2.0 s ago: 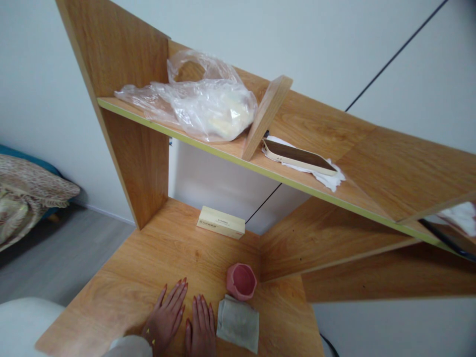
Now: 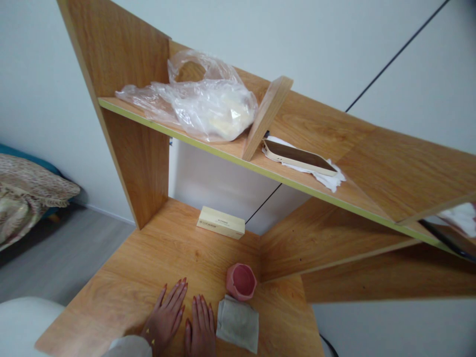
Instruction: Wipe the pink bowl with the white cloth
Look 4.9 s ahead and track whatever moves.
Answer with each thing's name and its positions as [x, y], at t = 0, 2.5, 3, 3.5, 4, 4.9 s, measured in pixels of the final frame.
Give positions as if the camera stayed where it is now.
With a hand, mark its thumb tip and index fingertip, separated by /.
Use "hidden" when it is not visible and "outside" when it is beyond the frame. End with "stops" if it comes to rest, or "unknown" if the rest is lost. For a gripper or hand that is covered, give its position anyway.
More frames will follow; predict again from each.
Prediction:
pink bowl: [241, 282] hidden [179, 254] stops
white cloth: [237, 324] [237, 324] [214, 315] [193, 307] [160, 289] [156, 289]
left hand: [179, 308]/[189, 288] [179, 315]/[190, 297] [180, 314]/[191, 296] [176, 300]/[188, 291] [148, 279]/[144, 272] [178, 334]/[203, 312]

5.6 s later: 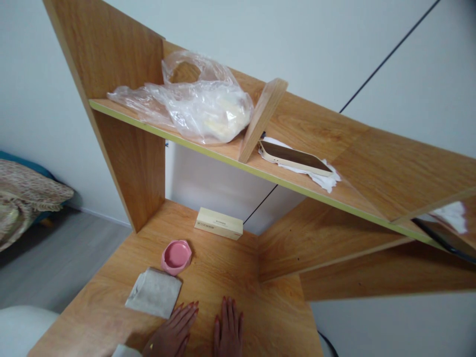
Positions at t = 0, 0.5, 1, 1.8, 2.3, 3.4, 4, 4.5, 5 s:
pink bowl: [176, 257] [176, 257] [176, 257] [176, 257] [176, 257] [176, 257] [176, 257] [176, 256] [190, 276]
white cloth: [154, 293] [154, 293] [154, 293] [154, 293] [154, 293] [154, 293] [190, 297] [222, 301] [218, 298]
left hand: [180, 336]/[201, 315] [180, 336]/[202, 315] [178, 335]/[202, 316] [179, 336]/[203, 316] [177, 335]/[200, 315] [174, 316]/[186, 301] [162, 256]/[159, 252] [169, 259]/[164, 254] [180, 276]/[181, 264]
right hand: [214, 321]/[221, 302] [214, 321]/[221, 302] [215, 322]/[221, 302] [215, 321]/[221, 302] [215, 322]/[221, 302] [202, 317]/[198, 301] [208, 312]/[202, 299] [216, 303]/[221, 300] [232, 284]/[228, 288]

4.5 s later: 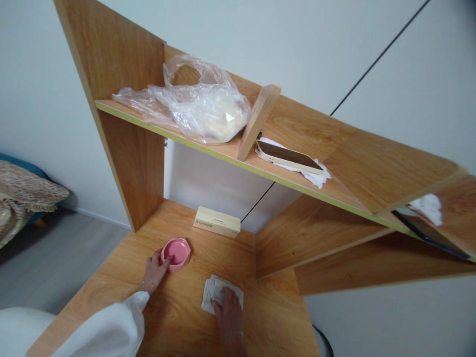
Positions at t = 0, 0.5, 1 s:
pink bowl: [176, 254] [190, 272] [193, 280]
white cloth: [221, 296] [217, 292] [212, 286]
left hand: [169, 256]/[164, 252] [180, 273]/[181, 261] [186, 282]/[191, 266]
right hand: [216, 299]/[220, 295] [231, 279]/[227, 284] [220, 273]/[216, 276]

